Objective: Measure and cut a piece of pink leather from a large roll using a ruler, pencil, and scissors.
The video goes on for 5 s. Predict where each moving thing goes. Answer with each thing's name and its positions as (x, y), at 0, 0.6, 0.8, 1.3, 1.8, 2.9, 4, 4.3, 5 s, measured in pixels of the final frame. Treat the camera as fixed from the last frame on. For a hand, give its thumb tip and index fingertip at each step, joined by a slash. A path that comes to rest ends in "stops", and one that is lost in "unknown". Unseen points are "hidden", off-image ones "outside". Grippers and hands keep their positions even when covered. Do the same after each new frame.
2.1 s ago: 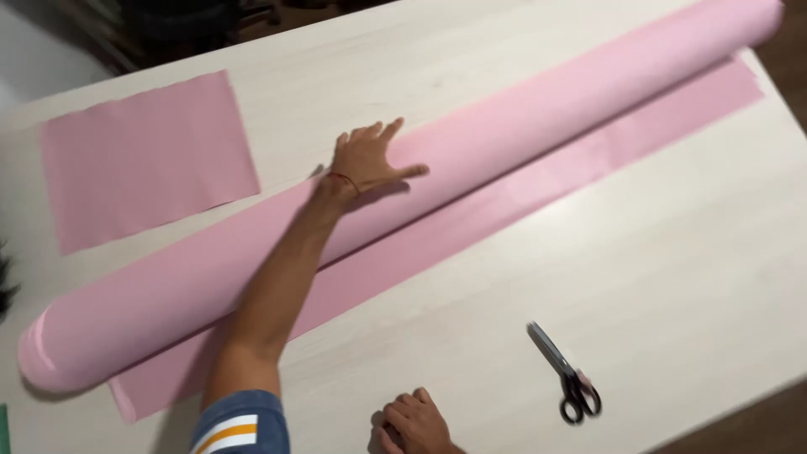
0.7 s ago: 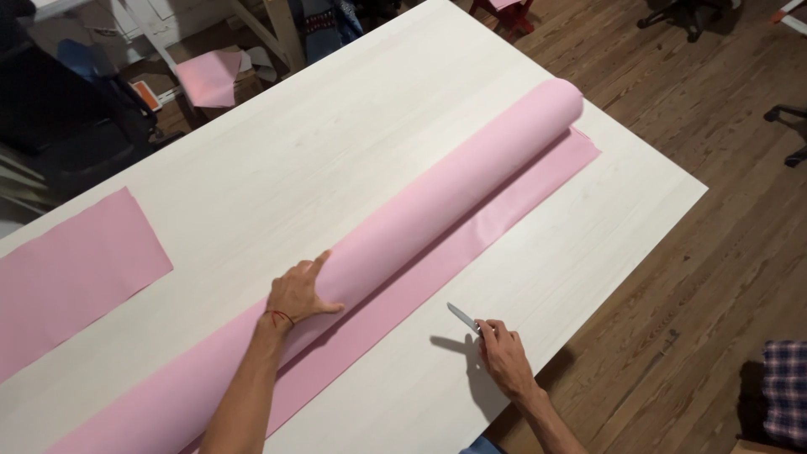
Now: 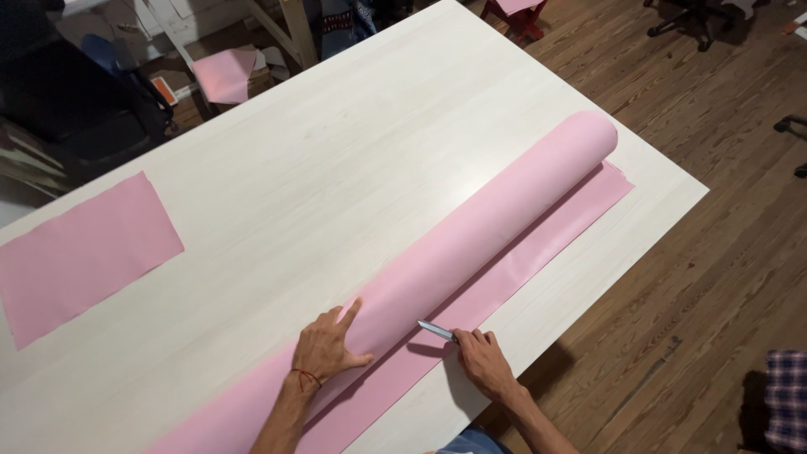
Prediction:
large roll of pink leather: (397, 303) (402, 300) (402, 294) (378, 278) (334, 250) (313, 219) (329, 203) (333, 203) (287, 236)
black-handled scissors: (454, 337) (455, 342) (457, 341) (466, 343) (462, 349) (467, 345) (451, 324) (445, 318) (447, 316)
left hand: (377, 358)/(359, 297) (380, 380)/(371, 339) (341, 365)/(366, 331) (350, 343)/(332, 279) (317, 298)/(289, 267) (273, 228)/(252, 220) (273, 218)/(258, 217) (267, 213)/(256, 215) (288, 342)/(265, 330)
right hand: (457, 346)/(455, 330) (450, 354)/(453, 335) (453, 348)/(453, 332) (462, 347)/(459, 332) (461, 353)/(456, 339) (462, 350)/(461, 338) (450, 328)/(443, 311) (434, 327)/(431, 306) (438, 349)/(442, 322)

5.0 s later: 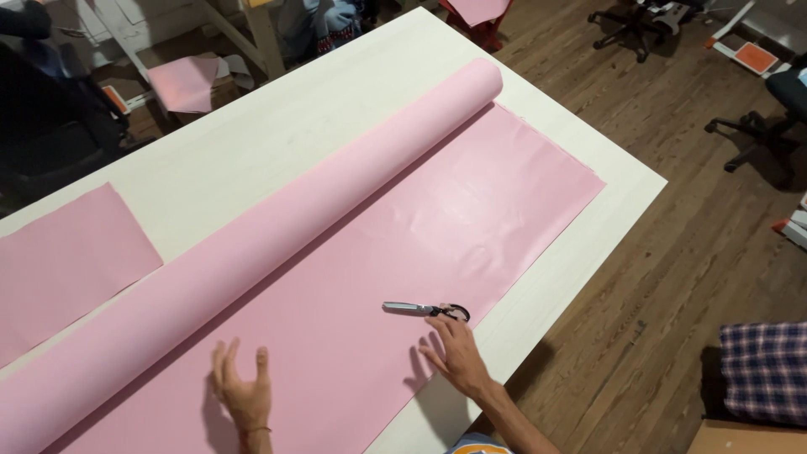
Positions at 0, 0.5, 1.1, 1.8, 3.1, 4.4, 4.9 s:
left hand: (266, 351)/(240, 342) outside/(273, 427) (249, 415)/(300, 358) (254, 438)/(311, 386) (382, 432)/(356, 392) (310, 421)/(251, 438) (304, 430)/outside
right hand: (421, 347)/(423, 320) outside (545, 383)/(469, 351) (521, 414)/(450, 386) (476, 402)/(428, 397) (488, 250)/(499, 219) (491, 254)/(501, 223)

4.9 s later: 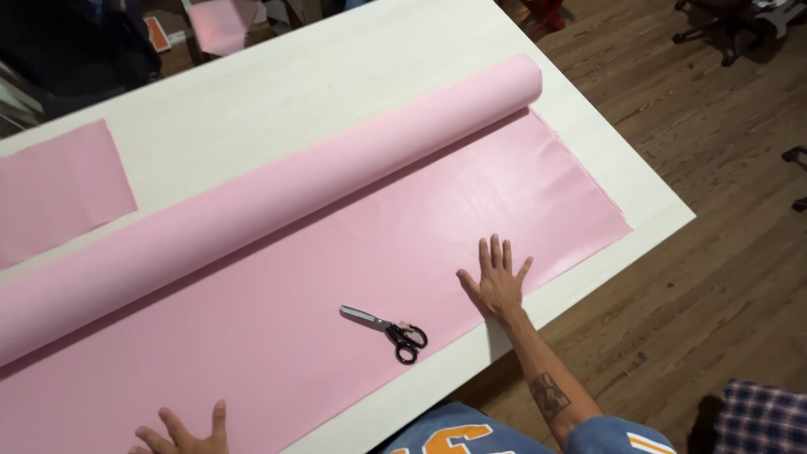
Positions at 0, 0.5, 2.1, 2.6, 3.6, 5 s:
left hand: (221, 407)/(158, 416) (224, 407)/(164, 414) (321, 338)/(282, 320) (319, 342)/(279, 324) outside outside
right hand: (460, 272)/(484, 240) (458, 268)/(480, 235) (616, 254)/(582, 214) (372, 332)/(369, 296) (368, 336)/(370, 299) (372, 341)/(368, 306)

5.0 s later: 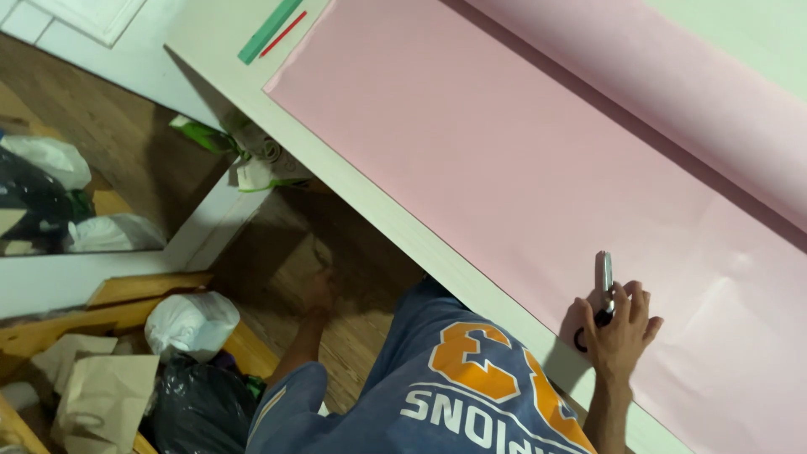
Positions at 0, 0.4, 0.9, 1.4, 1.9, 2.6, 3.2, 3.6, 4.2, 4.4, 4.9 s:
large roll of pink leather: (675, 91) (675, 91) (675, 91) (711, 98) (731, 67) (719, 77) (716, 62) (638, 29) (638, 51) (648, 41) (649, 26)
black-handled scissors: (605, 303) (605, 303) (605, 303) (605, 303) (586, 292) (615, 283) (582, 252) stops
left hand: (338, 280)/(339, 280) (381, 211)/(373, 205) (600, 181)/(607, 155) (637, 111)/(663, 60) (722, 14)/outside (733, 30)/outside outside (700, 14)/outside (684, 21)/outside (677, 24)/outside (582, 105)/(585, 73)
right hand: (581, 306)/(615, 287) (601, 320)/(623, 310) (594, 286)/(640, 276) (583, 277)/(637, 269) (560, 285)/(616, 280) (585, 279)/(632, 280) (564, 272)/(610, 270) (559, 265)/(592, 257) (579, 238)/(619, 232) (578, 236)/(617, 230) (590, 238)/(627, 229)

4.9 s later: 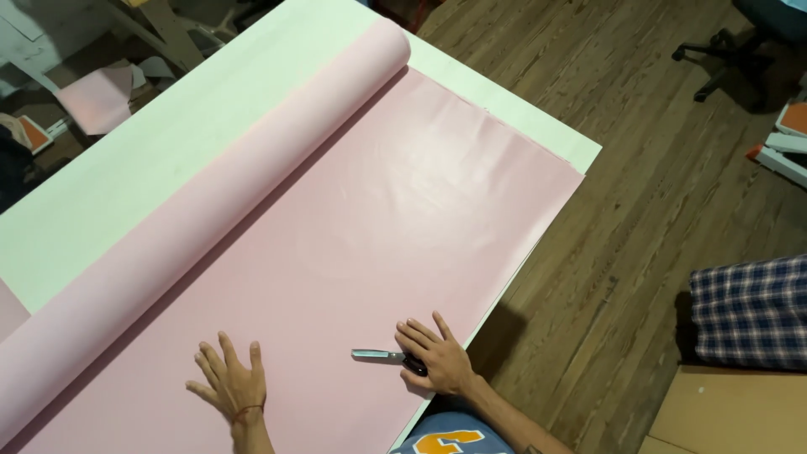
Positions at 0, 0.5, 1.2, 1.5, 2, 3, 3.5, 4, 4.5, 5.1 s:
left hand: (255, 339)/(219, 330) (279, 341)/(248, 328) (283, 345)/(253, 335) (358, 369)/(326, 355) (397, 411)/(366, 388) outside/(407, 426) stops
right hand: (401, 368)/(394, 329) (405, 365)/(399, 332) (427, 387)/(408, 349) (431, 382)/(415, 348) (428, 398)/(412, 362) (432, 399)/(424, 388) (432, 379)/(435, 366) (431, 371)/(435, 365) (425, 363)/(430, 358) (422, 355)/(427, 349)

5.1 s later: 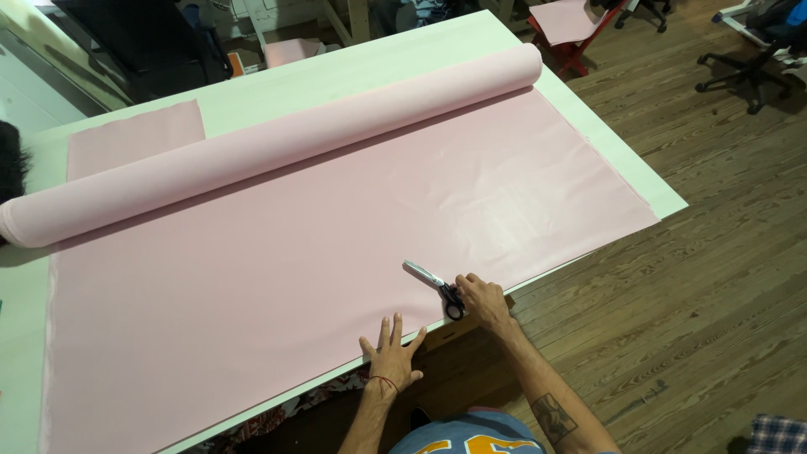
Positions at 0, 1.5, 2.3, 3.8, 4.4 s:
black-handled scissors: (444, 289) (427, 320) (631, 224) (608, 217) (606, 214)
left hand: (421, 374)/(423, 327) (449, 312)/(421, 294) (662, 195)/(650, 182) (604, 181)/(601, 179) (608, 176)/(606, 176)
right hand: (457, 286)/(463, 285) (582, 346)/(577, 342) (678, 235)/(654, 238) (628, 199)/(621, 218) (628, 199)/(624, 213)

